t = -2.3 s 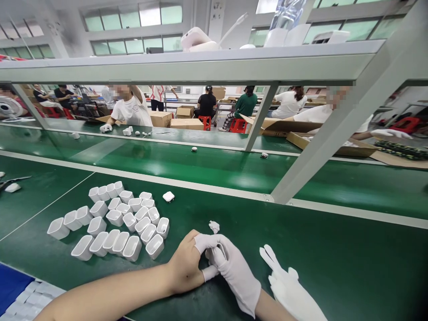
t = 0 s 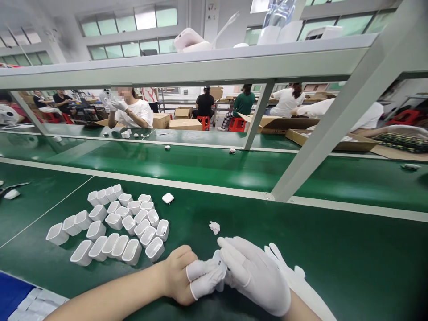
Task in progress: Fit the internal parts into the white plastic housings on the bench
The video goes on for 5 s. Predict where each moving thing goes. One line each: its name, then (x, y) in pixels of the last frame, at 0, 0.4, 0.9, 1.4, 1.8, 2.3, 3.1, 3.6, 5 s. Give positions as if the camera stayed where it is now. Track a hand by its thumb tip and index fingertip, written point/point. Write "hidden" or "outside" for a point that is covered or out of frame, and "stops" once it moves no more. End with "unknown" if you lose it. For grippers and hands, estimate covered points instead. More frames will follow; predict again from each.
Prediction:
white plastic housing: hidden (210, 246) (208, 250) (207, 262) (209, 263) (212, 265) (207, 261) (212, 260) hidden
white insert with circuit board: hidden (214, 250) (216, 252) (219, 258) hidden hidden (217, 252) (218, 256) hidden
right hand: (225, 260)/(214, 250) (214, 252)/(211, 237) (206, 254)/(210, 248) (206, 256)/(209, 255) (212, 253)/(210, 253) (211, 255)/(211, 253) (213, 262)/(201, 242) (204, 259)/(210, 225) (217, 252)/(219, 232)

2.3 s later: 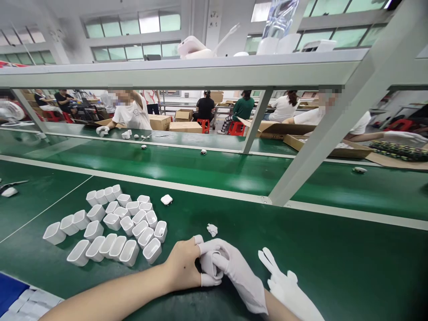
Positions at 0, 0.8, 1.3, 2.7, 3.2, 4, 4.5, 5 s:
white plastic housing: (209, 262) (204, 257) (209, 258) (205, 253) hidden (210, 262) (241, 228) (238, 200)
white plastic housing: (160, 231) (160, 231) (160, 231) (160, 231) (160, 231) (160, 231) (174, 231) (187, 232)
left hand: (216, 281)/(218, 253) (212, 275)/(219, 246) (207, 276)/(219, 244) (204, 252)/(209, 240) (197, 264)/(208, 262) (208, 283)/(211, 260) (175, 224)/(171, 222) (185, 246)/(192, 244)
right hand: (207, 257)/(207, 255) (209, 263)/(198, 244) (200, 260)/(207, 227) (213, 254)/(216, 234) (216, 266)/(215, 257) (211, 281)/(210, 261) (243, 227)/(242, 213) (235, 215)/(234, 207)

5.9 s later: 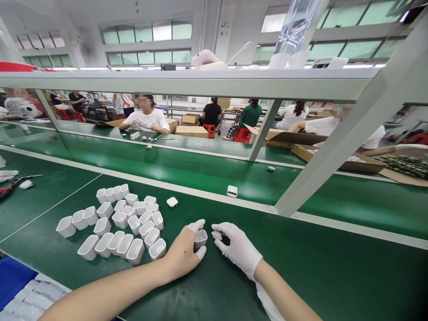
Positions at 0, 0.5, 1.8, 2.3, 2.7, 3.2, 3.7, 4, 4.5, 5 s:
white plastic housing: (200, 238) (197, 230) stops
white plastic housing: (158, 249) (158, 249) hidden (188, 251) (217, 262) (209, 248) (213, 251) (213, 251) stops
white insert with circuit board: (173, 202) (173, 202) (230, 224) (232, 231) (232, 236) (228, 240) hidden hidden hidden (232, 241)
small crumpled white wad: (217, 235) (225, 226) hidden hidden hidden (225, 226) stops
left hand: (201, 247)/(203, 221) (175, 216)/(172, 213) (170, 246)/(160, 252) (187, 254)/(183, 257) (219, 275)/(222, 263) (208, 257)/(214, 237) (213, 269)/(216, 240) (212, 266)/(216, 240) (210, 262)/(214, 236) (211, 262)/(214, 238)
right hand: (220, 239)/(213, 232) (224, 230)/(220, 220) (248, 229)/(229, 226) (236, 221)/(225, 218) (239, 226)/(227, 224) (231, 228)/(221, 229) (228, 234)/(220, 242) (229, 236)/(224, 246) (226, 242)/(220, 234) (226, 245)/(224, 227)

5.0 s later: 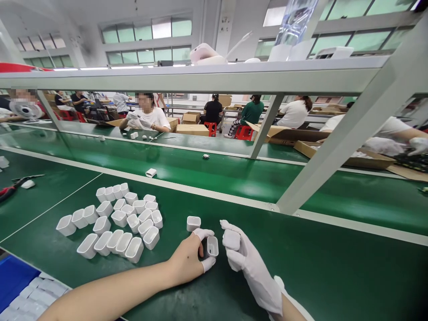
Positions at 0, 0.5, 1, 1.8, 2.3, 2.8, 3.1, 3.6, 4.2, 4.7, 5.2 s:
white plastic housing: (212, 246) (214, 248) (214, 248) (213, 248) (212, 248) (212, 249) (211, 247) (213, 251) (215, 253) (212, 250) (217, 263)
white insert with circuit board: (231, 239) (224, 241) (224, 239) (216, 246) (215, 246) (216, 247) (215, 246) (217, 246) (218, 248) (218, 248) (224, 256)
left hand: (210, 260)/(214, 236) (212, 261)/(214, 236) (213, 262)/(214, 239) (215, 262)/(215, 241) (214, 261)/(216, 241) (213, 262)/(215, 242) (207, 255)/(211, 238) (212, 255)/(216, 241) (217, 263)/(218, 245) (214, 260)/(218, 240) (219, 271)/(224, 251)
right hand: (225, 243)/(223, 225) (222, 244)/(224, 225) (221, 241)/(222, 223) (220, 254)/(213, 232) (220, 253)/(212, 233) (219, 254)/(212, 235) (217, 258)/(216, 228) (214, 249)/(213, 232) (211, 250)/(213, 240) (217, 243)/(209, 237) (212, 254)/(210, 246)

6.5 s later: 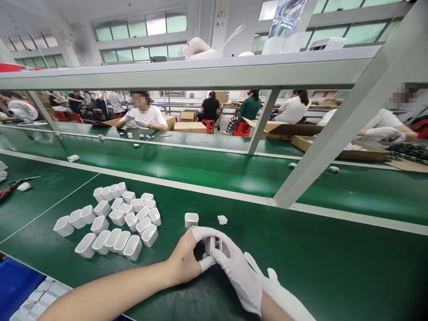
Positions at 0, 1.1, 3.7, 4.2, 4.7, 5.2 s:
white plastic housing: (191, 219) (191, 219) (195, 226) (192, 247) (192, 247) (205, 241)
white plastic housing: (213, 246) (214, 253) (173, 169) stops
left hand: (213, 256)/(218, 235) (217, 266)/(223, 243) (210, 252)/(216, 245) (164, 214)/(166, 207) (169, 212)/(169, 206) (210, 254)/(212, 232)
right hand: (209, 244)/(205, 233) (207, 249)/(207, 241) (243, 176)/(241, 180) (201, 242)/(192, 225) unknown

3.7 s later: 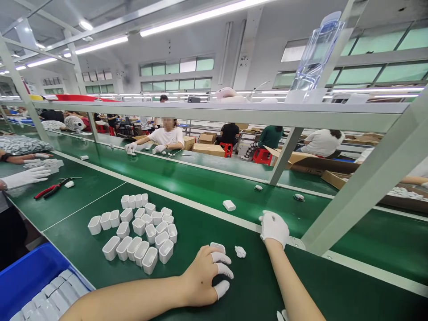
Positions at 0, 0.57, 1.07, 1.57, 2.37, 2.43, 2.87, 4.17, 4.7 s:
white plastic housing: (217, 250) (216, 268) (216, 268) (226, 268) (228, 263) (227, 261) (224, 258) (224, 258) (229, 259)
small crumpled white wad: (240, 252) hidden hidden (241, 258) (236, 256) (236, 254) (234, 259) (233, 256) hidden
left hand: (226, 284)/(233, 278) (182, 232)/(183, 226) (187, 231)/(187, 225) (225, 288)/(229, 263) (217, 281)/(225, 261) (217, 280)/(225, 262) (215, 271)/(221, 263) (214, 272)/(221, 262) (220, 274)/(229, 262)
right hand: (264, 208)/(262, 212) (217, 270)/(208, 250) unknown

